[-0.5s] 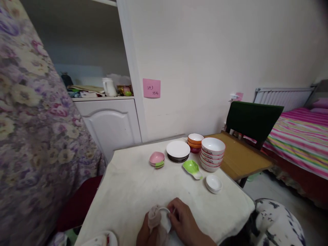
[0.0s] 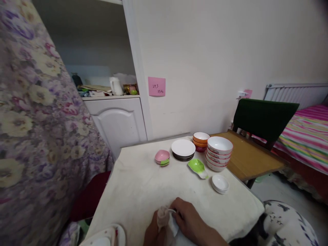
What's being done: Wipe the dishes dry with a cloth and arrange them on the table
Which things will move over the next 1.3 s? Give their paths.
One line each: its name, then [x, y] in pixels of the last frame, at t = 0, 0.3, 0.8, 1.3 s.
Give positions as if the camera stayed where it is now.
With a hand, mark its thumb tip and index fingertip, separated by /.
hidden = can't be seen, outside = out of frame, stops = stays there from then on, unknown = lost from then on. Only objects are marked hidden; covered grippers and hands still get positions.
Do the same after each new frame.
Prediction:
left hand: [167, 223]/[168, 211] [161, 221]/[161, 209] [165, 225]/[167, 211] [169, 218]/[169, 208]

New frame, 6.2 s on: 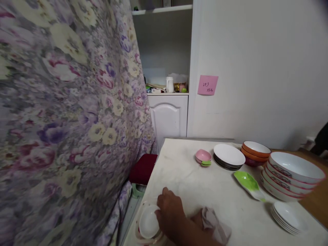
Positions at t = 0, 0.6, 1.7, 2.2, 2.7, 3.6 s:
pale wiping cloth: hidden [206, 223] [209, 217] [208, 213] [208, 215] [210, 213]
small round white dish: [150, 221] [198, 186] [213, 211] [211, 206] [212, 208] [215, 207]
right hand: [158, 212]/[158, 204] [205, 181]/[202, 180] [219, 213]/[210, 208] [219, 211]/[212, 202] [220, 210]/[214, 205] [224, 210]/[219, 205]

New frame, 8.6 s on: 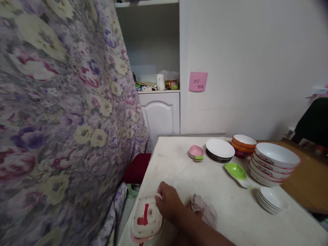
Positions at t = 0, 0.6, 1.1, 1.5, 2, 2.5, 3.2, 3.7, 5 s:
pale wiping cloth: hidden [203, 213] [201, 212] [201, 203] [206, 212] [201, 204] [200, 205] [197, 203] [196, 202]
white square dish with red pattern: [147, 215] [199, 177] [206, 193] [216, 189] [210, 194] [210, 200] [209, 206] [209, 208] [208, 200]
right hand: [160, 199]/[158, 195] [208, 176]/[211, 179] [216, 192]/[218, 191] [224, 191]/[221, 182] [219, 195]/[214, 188] [217, 198]/[212, 191] [219, 205]/[208, 197] [216, 207]/[206, 197] [212, 204]/[209, 189]

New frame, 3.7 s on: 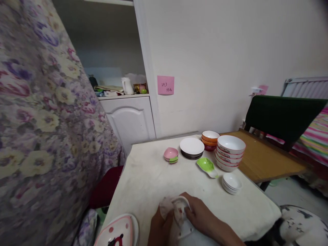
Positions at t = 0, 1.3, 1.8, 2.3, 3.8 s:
pale wiping cloth: [171, 212] [170, 210] [167, 209] [171, 212] [179, 208]
white square dish with red pattern: [181, 213] [181, 205] [178, 207] [182, 211] [185, 216]
left hand: [173, 210]/[173, 202] [172, 209]/[170, 200] [168, 207]/[169, 201] [172, 208]/[171, 200] [178, 224]/[176, 202]
right hand: [187, 210]/[177, 203] [183, 208]/[181, 194] [180, 211]/[177, 201] [182, 208]/[178, 201] [183, 201]/[180, 209]

